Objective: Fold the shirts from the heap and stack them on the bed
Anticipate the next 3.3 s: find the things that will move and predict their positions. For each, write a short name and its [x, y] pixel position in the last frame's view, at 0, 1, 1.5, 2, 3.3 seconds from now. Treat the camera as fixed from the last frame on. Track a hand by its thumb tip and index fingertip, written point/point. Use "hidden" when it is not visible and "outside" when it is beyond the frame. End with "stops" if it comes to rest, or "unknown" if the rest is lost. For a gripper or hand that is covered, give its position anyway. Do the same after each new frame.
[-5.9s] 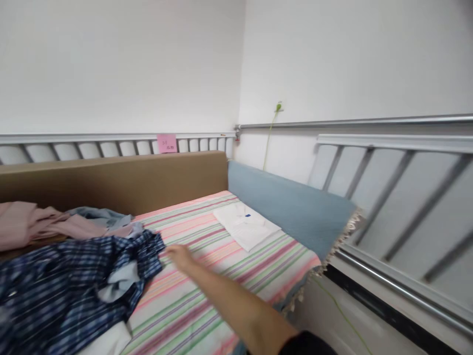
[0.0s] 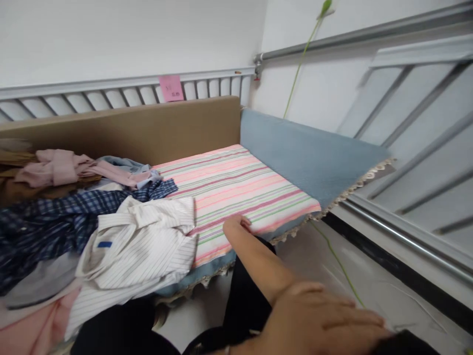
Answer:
white pinstriped shirt: [140, 247] [140, 247] [146, 254] [129, 252] [217, 234]

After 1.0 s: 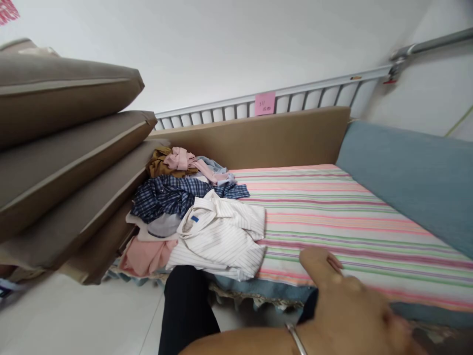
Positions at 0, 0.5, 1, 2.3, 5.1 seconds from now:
white pinstriped shirt: [220, 237] [222, 236] [218, 228] [293, 253] [277, 162]

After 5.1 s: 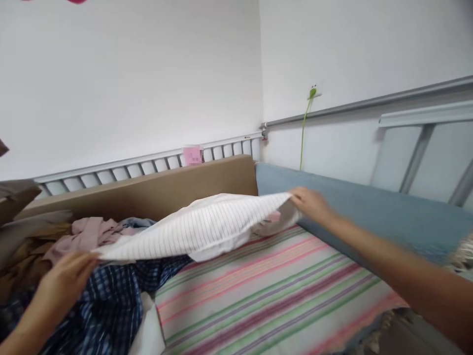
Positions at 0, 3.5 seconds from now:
white pinstriped shirt: [207, 225] [231, 285]
right hand: [289, 196]/[284, 200] [308, 255]/[304, 246]

